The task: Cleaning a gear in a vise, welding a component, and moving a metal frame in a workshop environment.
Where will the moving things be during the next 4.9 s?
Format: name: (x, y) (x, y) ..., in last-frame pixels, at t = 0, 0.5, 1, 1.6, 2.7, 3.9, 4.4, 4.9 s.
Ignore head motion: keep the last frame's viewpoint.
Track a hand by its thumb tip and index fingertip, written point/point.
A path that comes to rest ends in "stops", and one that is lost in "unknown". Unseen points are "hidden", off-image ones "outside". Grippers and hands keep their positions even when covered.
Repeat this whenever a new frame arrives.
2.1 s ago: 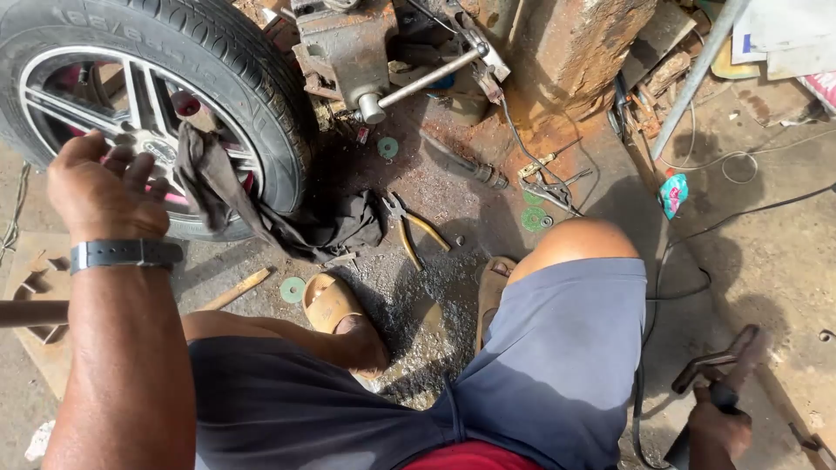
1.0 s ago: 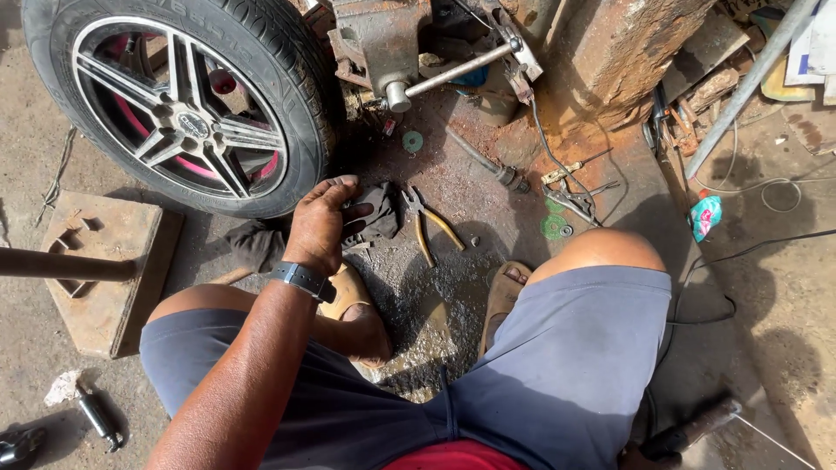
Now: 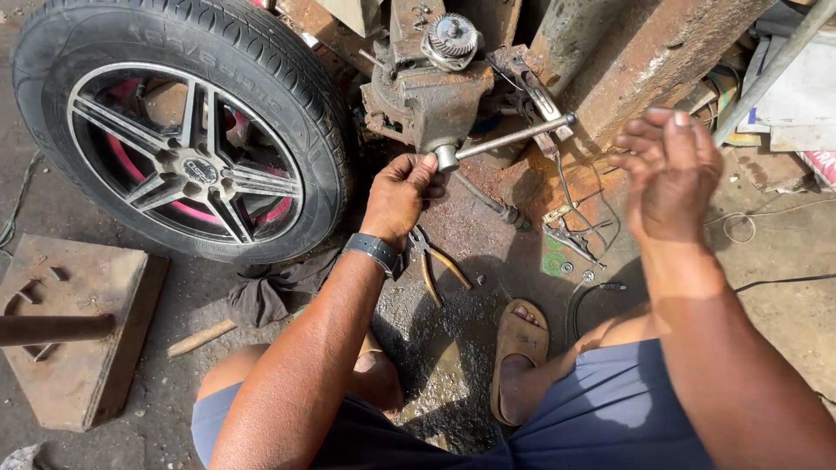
steel vise handle: (507, 140) (503, 129) (501, 130) (498, 128) (476, 118) stops
left hand: (433, 159)/(435, 172) (431, 160)/(436, 173) (431, 160)/(435, 174) (430, 167)/(430, 179) (355, 150)/(360, 148) (317, 105)/(314, 98) (295, 113)/(290, 107) (318, 115)/(317, 108)
right hand: (684, 118)/(659, 120) (645, 47)/(571, 38) (634, 50)/(566, 37) (622, 57)/(566, 45) (543, 203)/(538, 205) (452, 258)/(448, 257) (516, 28)/(510, 25) (493, 49)/(486, 48)

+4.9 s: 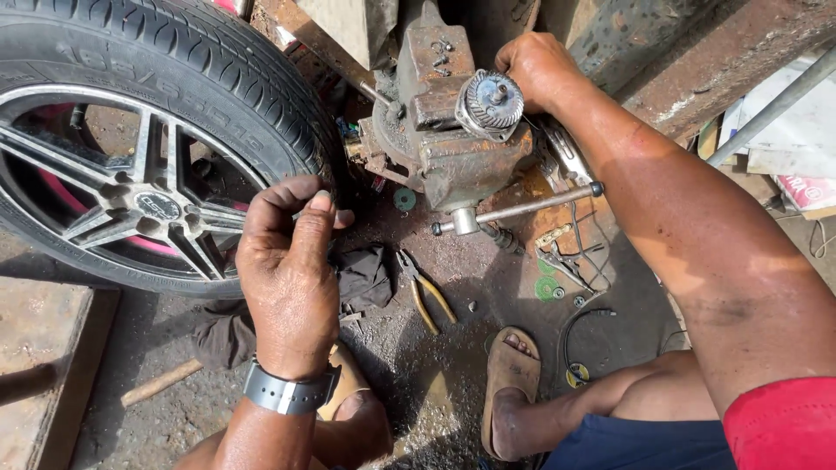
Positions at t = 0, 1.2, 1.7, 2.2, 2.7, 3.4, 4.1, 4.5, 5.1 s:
thin metal pick with dark handle: hidden (597, 134) (552, 121) (588, 133) (618, 146) (591, 132) (568, 144) (595, 150) (601, 145)
left hand: (320, 200)/(317, 187) (317, 200)/(316, 189) (315, 201)/(314, 190) (318, 198)/(316, 188) (319, 198)/(316, 188) (312, 196)/(311, 186) (296, 200)/(293, 193) stops
right hand: (506, 85)/(499, 82) (611, 151)/(617, 139) (616, 154)/(632, 144) (645, 156)/(669, 158) (651, 165)/(674, 162) (630, 151)/(652, 154) (633, 158)/(658, 162) (618, 157)/(648, 163) (655, 156)/(677, 156)

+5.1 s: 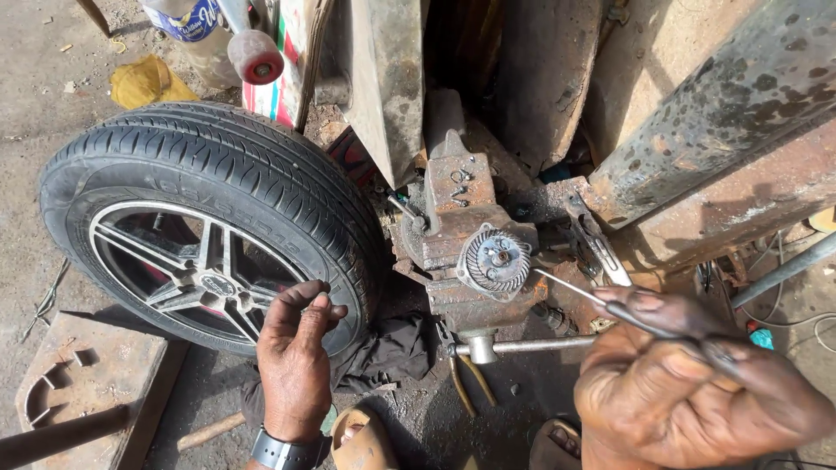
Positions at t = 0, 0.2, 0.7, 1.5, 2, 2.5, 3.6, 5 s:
thin metal pick with dark handle: (620, 311) (615, 303) (602, 260) (592, 249) (615, 275) (626, 279) (607, 285) (607, 274)
left hand: (320, 295)/(319, 285) (318, 294)/(319, 284) (301, 300)/(300, 285) (288, 296)/(288, 285) (291, 299)/(290, 290) (287, 301)/(285, 290) (290, 300)/(288, 288) (295, 297)/(293, 287)
right hand: (682, 344)/(716, 339) (671, 329)/(705, 332) (587, 262)/(613, 257) (595, 257)/(639, 251) (657, 300)/(704, 298) (676, 286)/(709, 284) (670, 308)/(702, 313) (657, 277)/(679, 273)

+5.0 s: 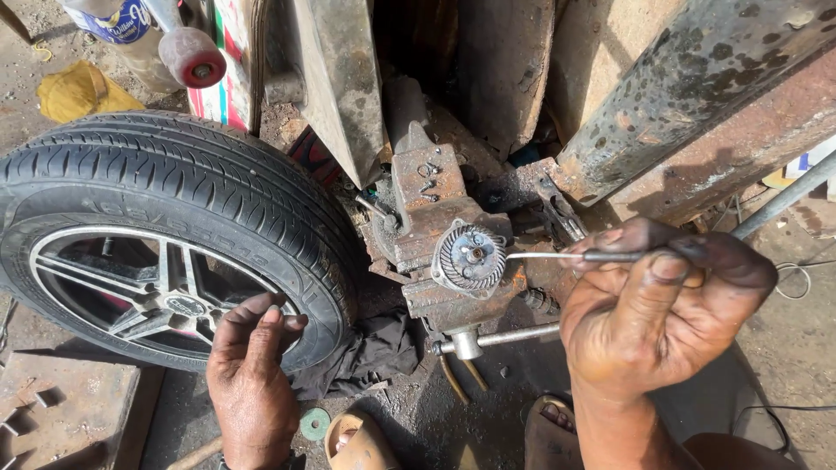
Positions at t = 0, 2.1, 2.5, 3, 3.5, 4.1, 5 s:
handheld welder with electrode: hidden outside outside outside (778, 454) (683, 441) (646, 421)
thin metal pick with dark handle: (594, 256) (471, 320) stops
left hand: (274, 313)/(271, 303) outside outside/(200, 467) (317, 390)/(312, 373) (358, 439)/(363, 411) outside outside
right hand: (650, 257)/(670, 251) outside outside outside outside/(683, 424) outside/(625, 438) outside/(648, 424)

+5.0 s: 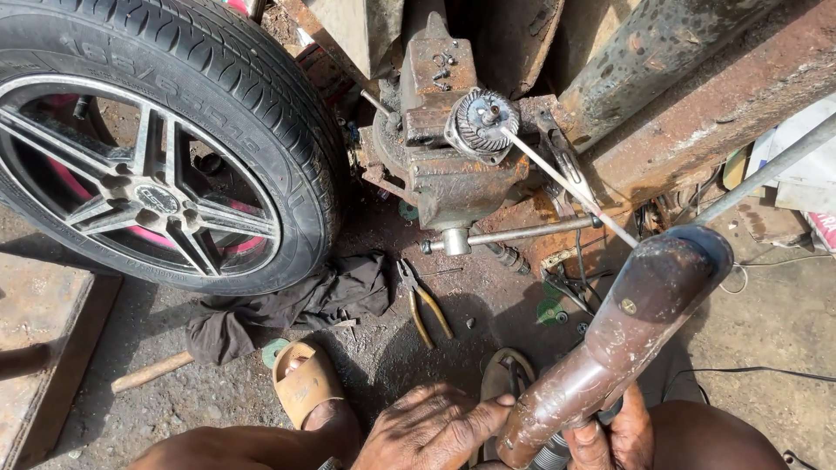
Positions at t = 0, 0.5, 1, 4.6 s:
handheld welder with electrode: (614, 346) (616, 345) (612, 344) outside
left hand: (496, 458)/(507, 398) (493, 453)/(506, 398) (498, 459)/(505, 396) (446, 364)/(449, 346)
right hand: (584, 418)/(612, 353) (585, 416)/(609, 353) (581, 412)/(610, 348) outside

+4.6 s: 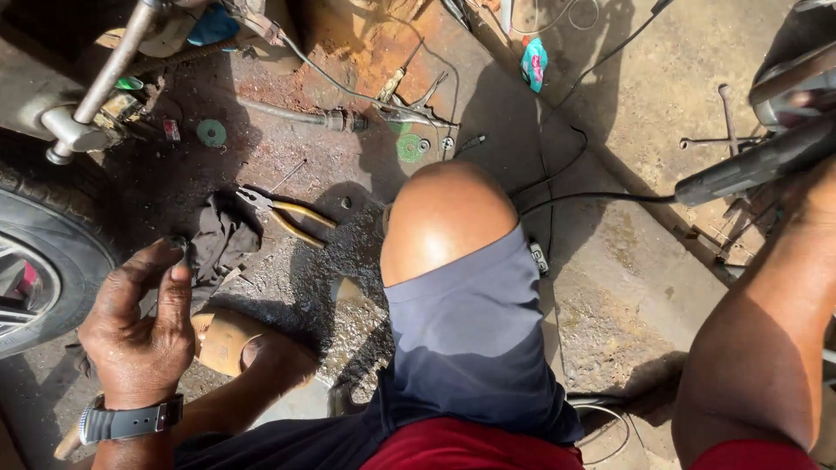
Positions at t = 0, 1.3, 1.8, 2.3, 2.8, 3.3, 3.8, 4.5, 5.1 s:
handheld welder with electrode: (784, 141) (555, 181) (555, 181) hidden hidden hidden hidden hidden hidden
thin metal pick with dark handle: (289, 175) (289, 175) (300, 166) (324, 148) outside outside outside outside outside
left hand: (178, 268)/(169, 250) (294, 207)/(298, 215) (289, 201)/(287, 193) (309, 173)/(318, 167) (97, 256)/(83, 243) (182, 295)/(170, 256) (198, 296)/(186, 258) (203, 308)/(192, 267) (195, 311)/(185, 264)
right hand: outside/(808, 88) (435, 214)/(406, 207) (349, 160)/(392, 190) (523, 129)/(524, 104) outside outside outside outside outside

